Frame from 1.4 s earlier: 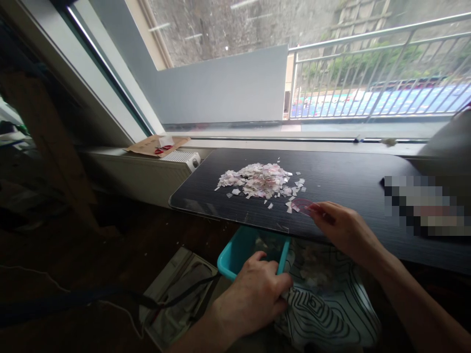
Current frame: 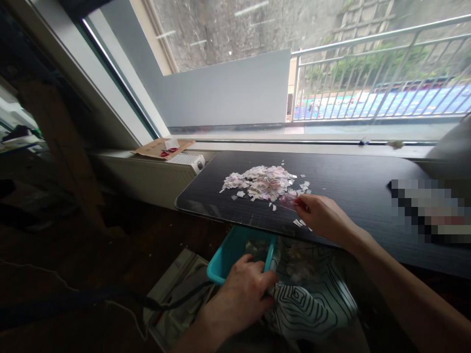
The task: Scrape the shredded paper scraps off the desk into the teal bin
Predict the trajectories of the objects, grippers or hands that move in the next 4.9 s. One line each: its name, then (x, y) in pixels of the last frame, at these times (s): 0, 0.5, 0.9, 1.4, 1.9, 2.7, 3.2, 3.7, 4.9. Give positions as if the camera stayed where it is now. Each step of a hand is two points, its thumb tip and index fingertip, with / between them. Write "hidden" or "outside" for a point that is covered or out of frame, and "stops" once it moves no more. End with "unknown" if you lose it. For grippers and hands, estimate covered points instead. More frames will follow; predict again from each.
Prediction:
pink transparent protractor: (289, 203) (327, 199) (338, 201) (338, 201) (338, 201) (338, 201) hidden hidden hidden
right hand: (295, 207)/(297, 214) (331, 195)/(336, 184) (280, 206)/(271, 209) (287, 209)/(285, 212) (301, 209)/(299, 212) (295, 204)/(289, 206) (296, 204)/(292, 205) (298, 203)/(295, 205) (304, 203)/(303, 204)

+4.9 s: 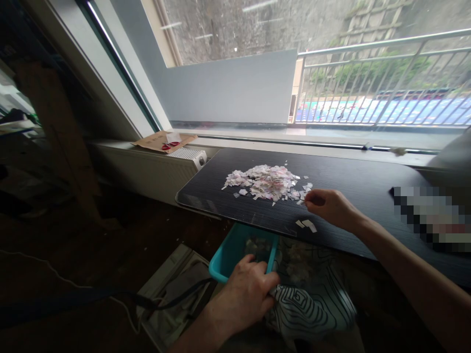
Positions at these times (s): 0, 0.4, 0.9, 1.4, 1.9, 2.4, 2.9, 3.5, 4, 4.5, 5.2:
pink transparent protractor: hidden hidden hidden (330, 200) (313, 200) (313, 201) (326, 209) (316, 221) (318, 212) (298, 200) (314, 209)
white bag with black line pattern: (311, 291) (312, 291) (313, 292) (325, 301) (321, 300) (320, 299) (317, 293) (317, 295) (319, 296) (313, 294) (306, 291)
left hand: (271, 296)/(272, 291) (270, 296)/(272, 292) (273, 296)/(275, 292) (276, 296)/(285, 296) (273, 297)/(281, 295) (273, 294)/(280, 295) (271, 293)/(277, 292) (269, 295)/(275, 294) (270, 296)/(277, 293) (265, 296)/(271, 294) (260, 291)/(269, 291)
right hand: (307, 205)/(306, 206) (309, 207)/(305, 206) (319, 200)/(315, 200) (334, 208)/(336, 197) (316, 201)/(317, 188) (310, 202)/(316, 196) (332, 212)/(327, 210) (323, 224)/(313, 222) (329, 217)/(320, 212) (306, 204)/(298, 202) (322, 209)/(313, 209)

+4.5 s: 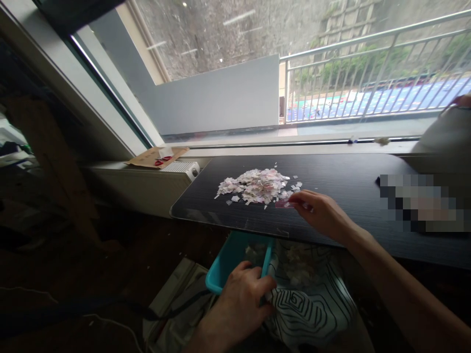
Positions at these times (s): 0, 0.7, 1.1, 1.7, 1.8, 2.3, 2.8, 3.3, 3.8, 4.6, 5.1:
pink transparent protractor: (285, 202) (302, 209) (306, 221) (315, 232) (315, 236) (283, 203) (288, 208) (286, 208) (288, 207) (283, 218) (283, 214)
teal plastic bin: (239, 259) (235, 258) (237, 258) (240, 258) (241, 258) (249, 259) (251, 259) stops
white bag with black line pattern: (311, 293) (304, 291) (307, 292) (313, 295) (315, 296) (323, 297) (329, 298) stops
left hand: (264, 301)/(270, 299) (259, 297)/(268, 295) (261, 296)/(271, 294) (267, 296)/(275, 296) (267, 298)/(276, 297) (278, 309)/(278, 301) (285, 309)/(286, 301) (285, 309)/(285, 302) stops
right hand: (295, 204)/(288, 204) (312, 207)/(303, 208) (314, 218)/(307, 220) (330, 237)/(319, 236) (327, 234)/(317, 233) (293, 205)/(286, 206) (298, 211)/(294, 205) (294, 212)/(292, 208) (296, 210)/(295, 206) (293, 219)/(289, 213) (293, 215)/(291, 210)

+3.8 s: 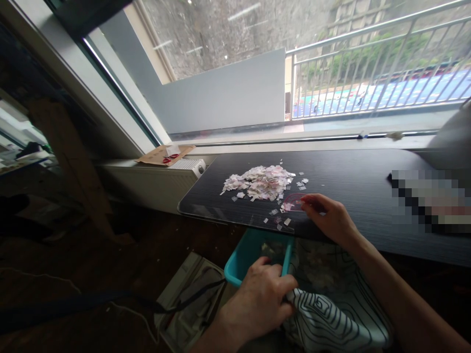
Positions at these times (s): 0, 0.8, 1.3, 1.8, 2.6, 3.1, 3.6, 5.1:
pink transparent protractor: (294, 203) (288, 214) (289, 210) (288, 214) (285, 216) (275, 212) (280, 208) (288, 215)
white bag with black line pattern: (336, 296) (336, 297) (337, 297) (337, 296) (337, 296) (327, 291) stops
right hand: (303, 206)/(301, 202) (299, 215)/(295, 209) (299, 211)/(297, 206) (298, 213)/(296, 209) (295, 216)/(293, 213) (285, 212)/(283, 210) (288, 206)/(287, 204) (298, 212)/(296, 211)

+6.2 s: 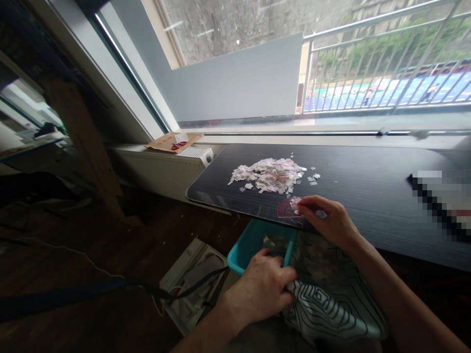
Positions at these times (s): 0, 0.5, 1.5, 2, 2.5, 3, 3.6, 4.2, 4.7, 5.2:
pink transparent protractor: (289, 209) (313, 198) (310, 196) (305, 198) (311, 196) (313, 194) (307, 198) (313, 198) (318, 201) (329, 216)
small bunch of pinkish paper scraps: (294, 205) (297, 204) (297, 203) (296, 203) (298, 202) (299, 202) (300, 201) (301, 202) (302, 204) (311, 225)
left hand: (291, 294)/(289, 287) (288, 291)/(288, 287) (288, 291)/(287, 287) (289, 292)/(288, 287) (287, 291)/(287, 287) (287, 290)/(288, 287) (287, 289)/(287, 287) (287, 290)/(289, 286) (287, 290)/(288, 287) (282, 285)/(288, 283)
right hand: (300, 210)/(297, 207) (322, 199)/(322, 196) (320, 201)/(317, 196) (317, 203)/(314, 199) (320, 199)/(317, 194) (323, 198)/(321, 193) (318, 202)/(315, 198) (325, 201)/(321, 197) (330, 202)/(325, 199) (344, 219)/(338, 216)

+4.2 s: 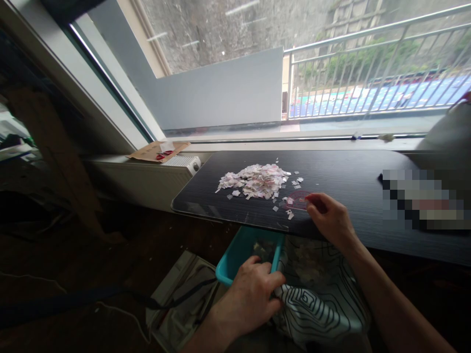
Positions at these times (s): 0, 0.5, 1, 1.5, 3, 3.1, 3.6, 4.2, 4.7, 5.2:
pink transparent protractor: (297, 202) (302, 204) (313, 219) (301, 195) (310, 202) (308, 203) (315, 227) (297, 193) (291, 202) (285, 206)
white bag with black line pattern: (321, 291) (321, 292) (316, 289) (312, 286) (311, 286) (310, 286) (307, 285) (309, 286) (311, 287) (315, 287)
small bunch of pinkish paper scraps: (287, 207) (288, 208) (296, 228) hidden hidden hidden hidden hidden hidden hidden
left hand: (277, 297)/(279, 292) (277, 297)/(278, 294) (272, 292)/(278, 290) (266, 290)/(274, 289) (265, 292)/(274, 289) (263, 290)/(275, 286) (263, 288)/(274, 285) (264, 291)/(273, 290) (267, 293)/(273, 292) (273, 296)/(274, 292)
right hand: (308, 204)/(305, 200) (313, 205)/(309, 202) (326, 220)/(320, 218) (313, 200)/(310, 197) (322, 206)/(317, 203) (321, 207)/(317, 204) (328, 226)/(321, 226) (308, 198)/(304, 194) (302, 203)/(298, 201) (298, 207)/(292, 205)

